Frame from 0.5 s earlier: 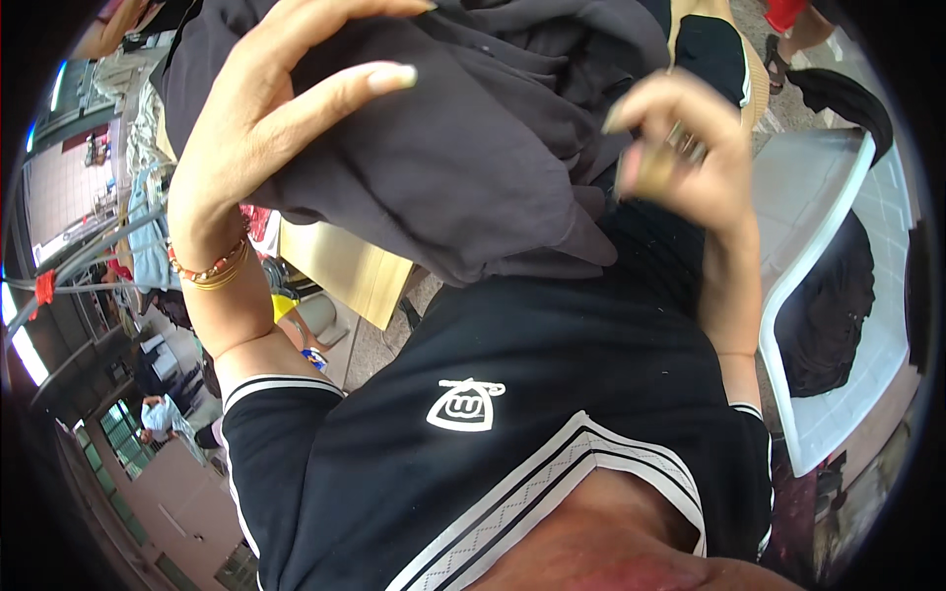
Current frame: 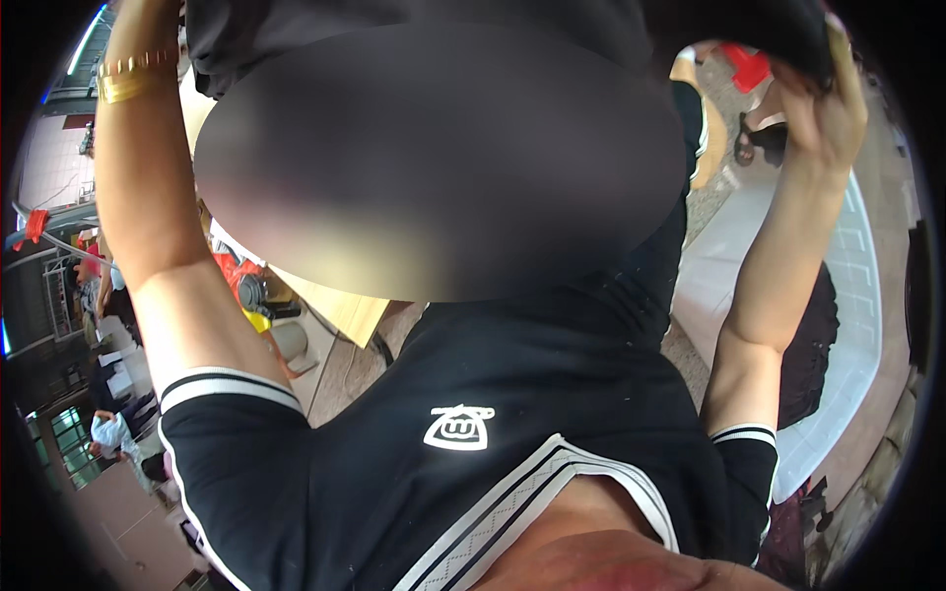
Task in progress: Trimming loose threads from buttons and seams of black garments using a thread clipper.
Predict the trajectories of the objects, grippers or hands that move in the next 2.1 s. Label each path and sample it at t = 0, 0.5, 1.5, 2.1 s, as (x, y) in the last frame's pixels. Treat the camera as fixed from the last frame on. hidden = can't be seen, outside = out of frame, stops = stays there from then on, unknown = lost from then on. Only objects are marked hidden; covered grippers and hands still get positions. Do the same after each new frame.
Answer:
dark gray-black garment: (443, 52) outside (516, 179) (534, 154)
metal thread clipper: hidden hidden (685, 153) (656, 112)

